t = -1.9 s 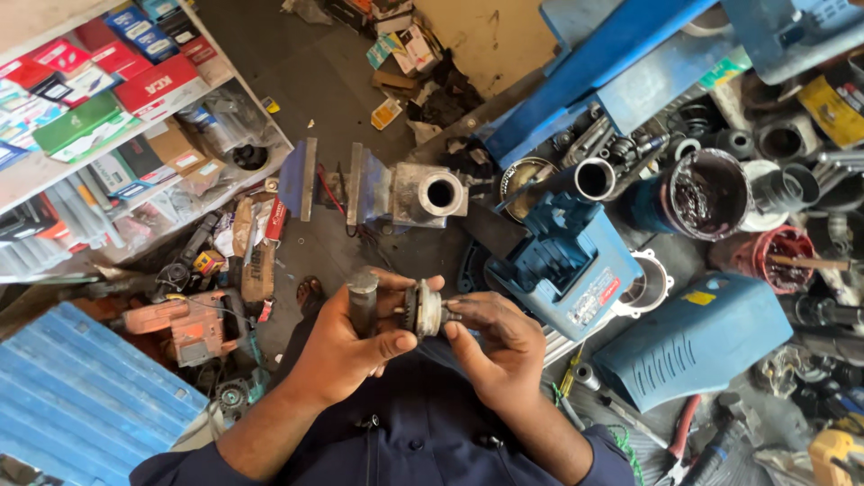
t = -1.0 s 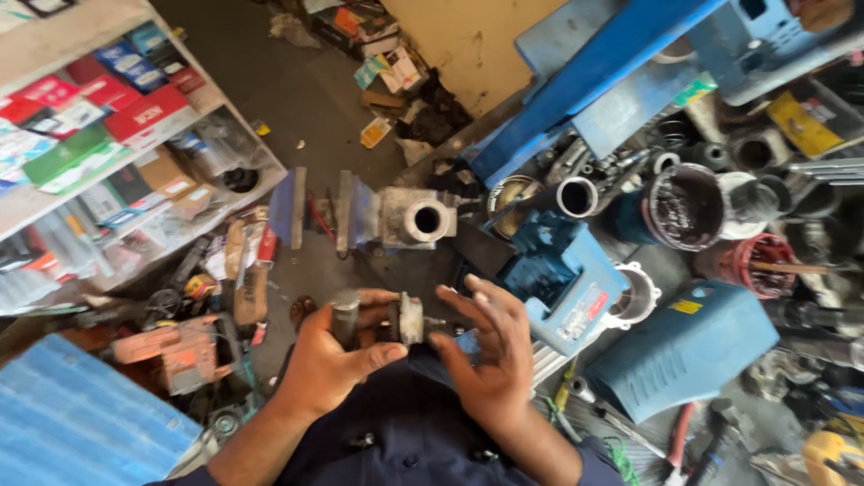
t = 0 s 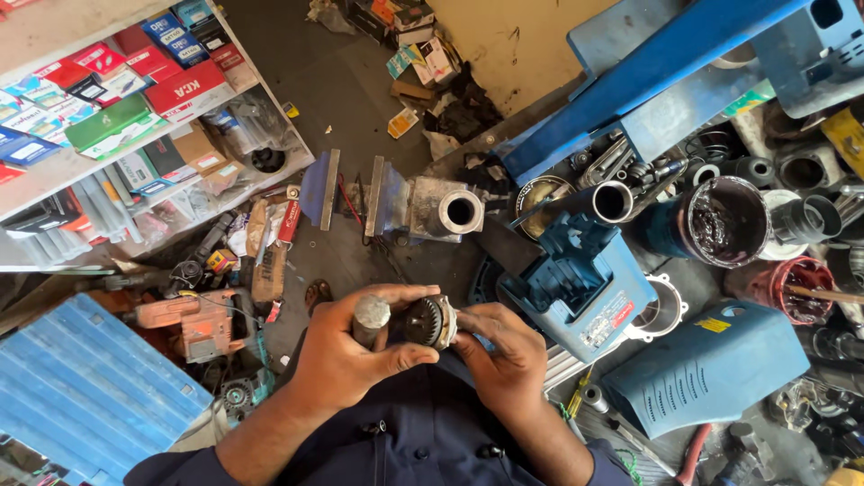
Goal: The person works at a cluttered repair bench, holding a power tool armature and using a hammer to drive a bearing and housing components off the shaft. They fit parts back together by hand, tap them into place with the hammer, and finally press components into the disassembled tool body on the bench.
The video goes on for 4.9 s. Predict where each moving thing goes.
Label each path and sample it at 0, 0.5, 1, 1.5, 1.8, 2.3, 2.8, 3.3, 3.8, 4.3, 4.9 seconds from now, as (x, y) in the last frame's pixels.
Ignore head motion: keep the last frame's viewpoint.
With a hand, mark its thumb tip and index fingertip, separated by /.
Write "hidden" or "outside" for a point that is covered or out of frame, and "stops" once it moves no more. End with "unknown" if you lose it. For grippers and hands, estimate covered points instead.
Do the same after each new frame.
silver bearing housing: (444, 323) (448, 318) (430, 321) (426, 323) (425, 323) (422, 318) (424, 317) (426, 315) (476, 212) (481, 215) (472, 203)
dark bevel gear: (425, 321) (429, 319) (415, 320) (410, 323) (409, 322) (407, 316) (407, 315) (409, 313) (461, 210) (464, 210) hidden
short steel spindle shaft: (443, 308) (445, 315) (448, 323) (445, 327) (444, 328) (441, 325) (442, 324) (444, 322) hidden hidden hidden
thick steel punch: (370, 321) (378, 327) (370, 317) (366, 310) (361, 310) (357, 307) (357, 305) (358, 305) (437, 220) (455, 181) (485, 117)
left hand: (431, 358)/(425, 292) (424, 358)/(422, 289) (417, 359)/(416, 290) (414, 359)/(409, 275) (410, 357)/(399, 264) (409, 354)/(397, 258) (408, 352)/(394, 256) (413, 348)/(395, 248) (457, 246)/(483, 117) (451, 245)/(497, 119) (496, 163)/(504, 156)
right hand: (453, 334)/(457, 314) (453, 330)/(454, 317) (450, 335)/(455, 319) (446, 337)/(453, 320) (442, 337)/(448, 319) (441, 336)/(447, 320) (438, 337)/(448, 317) (439, 334)/(449, 312) (438, 330)/(448, 298) (445, 320)/(456, 287) (406, 317)/(430, 281)

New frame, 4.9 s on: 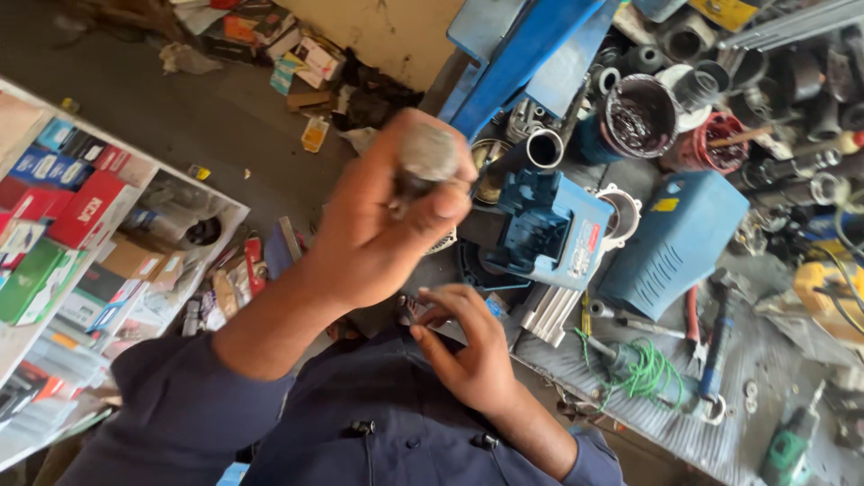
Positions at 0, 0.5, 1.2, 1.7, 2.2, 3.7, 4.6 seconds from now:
thick steel punch: (424, 162) (436, 193) (438, 148) (459, 163) (467, 158) (415, 139) (479, 170)
hammer with blue-black handle: (721, 324) (721, 324) (765, 321) outside (698, 235) hidden (718, 285)
left hand: (454, 201)/(452, 182) (478, 226)/(465, 200) (473, 179)/(464, 160) (502, 201)/(477, 171) (504, 192)/(478, 146) (459, 170)/(440, 140) (500, 194)/(484, 158)
right hand: (421, 329)/(426, 291) (626, 348)/(644, 336) (750, 302)/(743, 311) outside (670, 273)/(682, 197) (393, 232)/(424, 196) (665, 273)/(616, 245)

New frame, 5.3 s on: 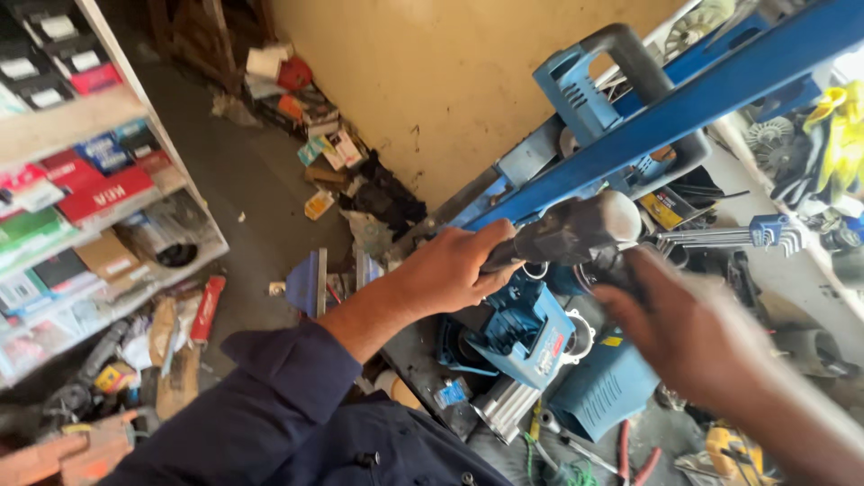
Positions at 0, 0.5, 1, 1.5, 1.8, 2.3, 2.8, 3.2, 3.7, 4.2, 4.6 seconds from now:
thick steel punch: (502, 254) (513, 252) (503, 252) (508, 251) (499, 251) (467, 223) (430, 284) (420, 278) (387, 243) (426, 382) (422, 346)
hammer with blue-black handle: (587, 246) (791, 341) (594, 241) (783, 198) (710, 232) (734, 310) (739, 454) outside outside outside outside
left hand: (514, 274)/(510, 237) (513, 275)/(517, 233) (509, 274)/(518, 243) (504, 277)/(515, 236) (504, 274)/(509, 245) (506, 250)/(495, 239) (460, 310)/(462, 246) (454, 308)/(455, 243) (437, 255)/(430, 239) (429, 396)/(428, 366) (415, 389)/(439, 354)
right hand: (648, 310)/(667, 294) (679, 275)/(693, 262) (628, 289)/(634, 272) (682, 281)/(685, 279) (653, 294)/(655, 302) (720, 370)/(668, 356) (724, 464)/(694, 467) outside outside outside outside

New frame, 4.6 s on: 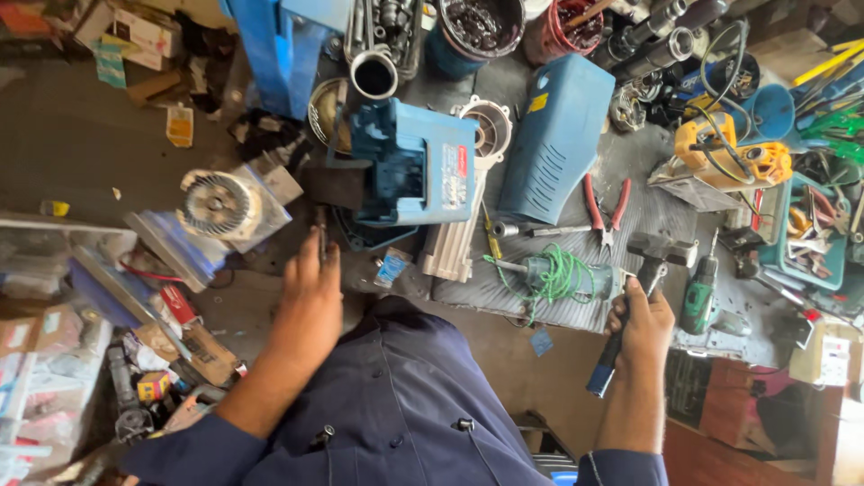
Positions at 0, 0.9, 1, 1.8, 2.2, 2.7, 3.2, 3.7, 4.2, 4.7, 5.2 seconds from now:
dark bevel gear: (216, 203) (216, 203) (216, 203) (216, 203) (216, 203) (216, 203) (216, 203) (216, 203) (216, 203) (205, 199) (165, 243)
thin steel punch: (560, 231) (548, 228) (532, 224) (204, 136) (194, 128) (217, 148) (235, 157) (207, 150) (6, 139) (148, 229) (17, 272)
hammer with blue-black handle: (653, 269) (679, 229) (682, 228) (551, 145) (338, 6) (354, 22) outside (364, 10) (776, 35) (679, 209) (637, 204)
left hand: (337, 285)/(336, 238) (597, 231)/(591, 226) (594, 232)/(589, 229) (224, 192)/(177, 137) (203, 178)/(155, 121) (216, 190)/(175, 131) (226, 192)/(193, 139) (213, 188)/(175, 133) (146, 187)/(72, 157) (226, 233)/(151, 152) (186, 284)/(94, 236)
right hand: (633, 281)/(628, 290) (663, 249)/(661, 259) (663, 248)/(661, 257) (555, 201)/(533, 184) (406, 151)/(430, 50) (406, 130)/(440, 80) (472, 126)/(501, 50) (368, 199)/(398, 83) (756, 128)/(718, 107) (657, 216)/(681, 230) (617, 214)/(647, 206)

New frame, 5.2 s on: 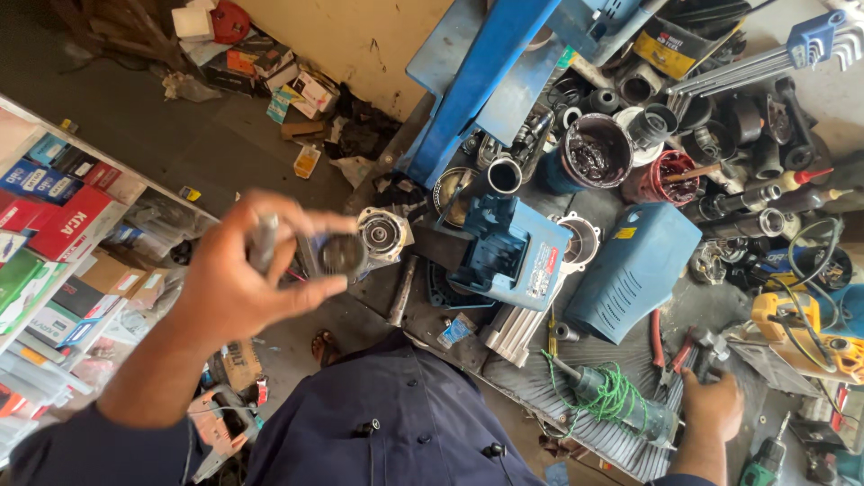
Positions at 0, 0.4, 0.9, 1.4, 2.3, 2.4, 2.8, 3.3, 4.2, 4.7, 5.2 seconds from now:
silver bearing housing: (382, 235) (382, 235) (382, 235) (382, 235) (377, 241) (376, 234) (374, 231) (312, 238) (341, 231) (333, 221) (324, 210)
dark bevel gear: (342, 254) (411, 314) (419, 315) stops
thin steel punch: (263, 243) (396, 322) (393, 300) (391, 279) hidden hidden hidden (387, 282) stops
hammer with blue-black handle: (705, 358) (704, 361) (729, 361) (788, 374) (404, 218) (430, 198) (511, 246) (716, 345) (693, 397) stops
left hand: (338, 287)/(305, 235) (415, 339)/(413, 303) (413, 326)/(408, 306) (386, 313)/(397, 293) (413, 252)/(375, 196) (411, 252)/(375, 194) (409, 253)/(373, 184) (360, 249)/(347, 218) (377, 238)/(360, 221) (372, 236)/(365, 230) (358, 214)/(346, 192)
right hand: (682, 361)/(716, 364) (683, 361)/(711, 368) (710, 367)/(717, 372) (747, 389)/(742, 388) (441, 260)/(446, 212) (454, 253)/(465, 205) (517, 289)/(510, 256) (688, 375)/(725, 364) (595, 345)/(628, 339) (346, 246)/(359, 228) (345, 254)/(355, 233)

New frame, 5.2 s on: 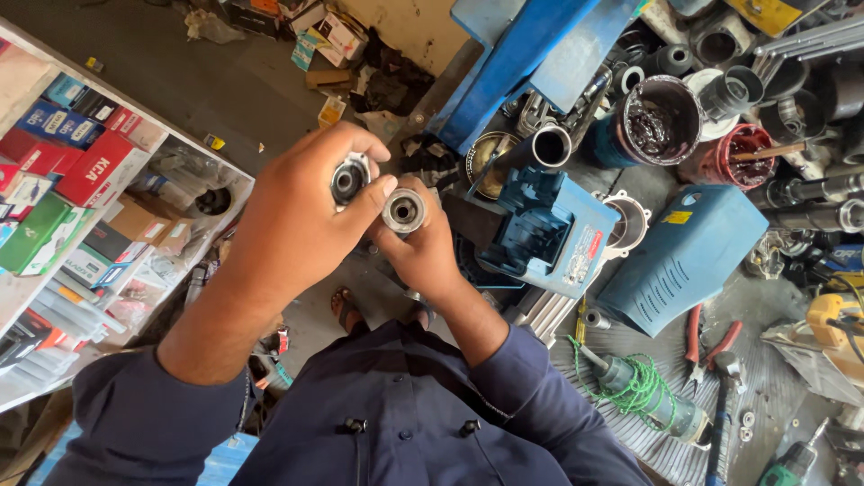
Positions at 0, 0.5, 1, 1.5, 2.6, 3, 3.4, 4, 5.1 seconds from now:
silver bearing housing: (350, 180) (370, 279) (367, 294) (365, 307) (428, 331) (420, 325) (441, 335) hidden (346, 214)
short steel spindle shaft: (402, 211) (402, 211) (404, 260) (405, 302) (488, 338) (483, 324) (504, 330) (532, 361) hidden
long steel tube: (404, 212) (496, 215) (480, 221) (532, 359) (592, 299) stops
small steel socket: (597, 320) (597, 320) (597, 320) (597, 320) hidden hidden (658, 339) (517, 344) (394, 224)
left hand: (387, 184)/(374, 158) (392, 268)/(378, 231) (384, 224)/(377, 225) (397, 315)/(391, 297) (456, 341)/(452, 322) (448, 327)/(446, 311) (469, 334)/(463, 320) (483, 369)/(492, 351) (371, 237)/(358, 184)
right hand: (370, 223)/(382, 201) (477, 203)/(505, 190) (455, 226)/(475, 204) (509, 376)/(523, 340) (606, 330)/(603, 326) (622, 341)/(616, 332) (669, 334)/(668, 327) (512, 363)/(509, 330) (388, 239)/(412, 201)

